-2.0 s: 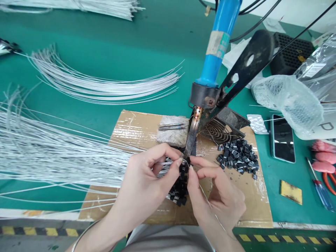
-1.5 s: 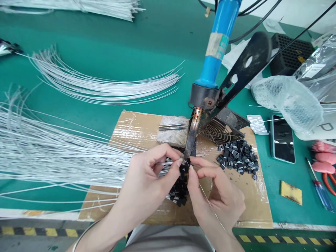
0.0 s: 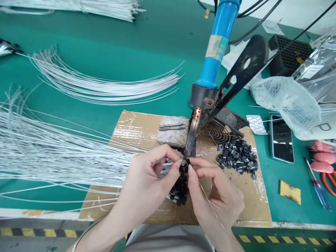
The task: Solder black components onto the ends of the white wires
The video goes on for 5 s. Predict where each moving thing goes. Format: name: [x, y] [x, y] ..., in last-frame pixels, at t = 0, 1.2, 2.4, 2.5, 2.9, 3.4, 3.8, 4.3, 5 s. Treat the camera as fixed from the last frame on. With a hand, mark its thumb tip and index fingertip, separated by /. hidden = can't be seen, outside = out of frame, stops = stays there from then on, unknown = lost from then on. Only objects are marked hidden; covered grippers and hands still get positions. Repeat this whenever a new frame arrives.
thin silver solder wire: [207, 200] [252, 199] [213, 223] [213, 220] [212, 213] [207, 205] [209, 182] [211, 202] [216, 200]
few white wires: hidden [140, 98] [162, 195] [163, 192] [161, 185] [163, 182] [162, 177] [164, 180] [165, 182]
left hand: [177, 161]/[180, 167] [145, 101]/[148, 104] [156, 193]/[146, 203] [159, 188]/[150, 199] [156, 181]/[152, 194] [179, 181]/[175, 194] [177, 177]/[173, 187] [176, 176]/[174, 189] [177, 179]/[176, 193]
right hand: [192, 171]/[191, 179] [238, 167]/[238, 176] [186, 206]/[184, 212] [181, 197]/[184, 211] [184, 187]/[188, 204] [186, 179]/[185, 191] [220, 170]/[192, 172] [185, 181]/[181, 183] [187, 182]/[184, 187]

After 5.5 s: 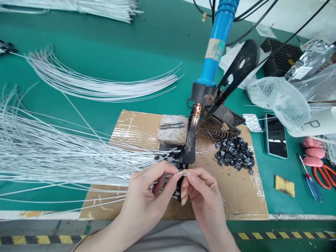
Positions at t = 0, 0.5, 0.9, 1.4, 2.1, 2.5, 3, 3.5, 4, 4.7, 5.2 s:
thin silver solder wire: [215, 193] [214, 192] [213, 193] [213, 194] [218, 192] [217, 191] [238, 197] [240, 191] [220, 192] [221, 201] [214, 192]
few white wires: [167, 176] [167, 174] [167, 174] [167, 174] [168, 176] [168, 175] [168, 172] [167, 173] [166, 174] [167, 174] [167, 164]
small black component: hidden hidden hidden hidden hidden hidden [220, 163] [214, 167] [188, 173] [185, 168] [186, 161]
left hand: [176, 173]/[179, 185] [175, 171]/[178, 181] [175, 171]/[178, 183] [175, 172]/[178, 183] [176, 172]/[179, 184] [176, 171]/[181, 180] [174, 169]/[177, 174] [173, 170]/[176, 176] [176, 173]/[179, 183] [178, 171]/[181, 179] [180, 161]/[181, 169]
right hand: [188, 173]/[185, 179] [192, 172]/[186, 170] [187, 172]/[184, 173] [187, 173]/[184, 176] [189, 173]/[185, 177] [188, 173]/[184, 176] [219, 160]/[223, 165] [211, 168]/[214, 165] [187, 177]/[186, 169] [199, 171]/[187, 165] [202, 171]/[201, 183]

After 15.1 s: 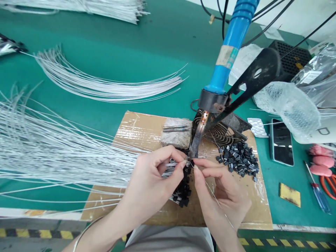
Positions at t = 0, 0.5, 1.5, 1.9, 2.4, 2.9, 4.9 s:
thin silver solder wire: [213, 195] [212, 196] [243, 205] [249, 207] [249, 201] [249, 200] [211, 212]
few white wires: [171, 164] [171, 165] [166, 173] [162, 168] hidden hidden hidden
small black component: [191, 162] [190, 162] [186, 172] [180, 170] hidden hidden hidden
few white wires: hidden hidden hidden hidden hidden [158, 86] [169, 182]
left hand: [182, 162]/[185, 171] [181, 163]/[184, 171] [173, 170]/[175, 178] [168, 178]/[175, 184] [146, 118]/[147, 120] [173, 101]/[171, 89] [100, 143]/[103, 139]
right hand: [197, 170]/[197, 178] [197, 171]/[197, 180] [225, 169]/[226, 176] [229, 168]/[230, 176] [232, 167]/[232, 175] [231, 166]/[232, 173] [191, 186]/[190, 200]

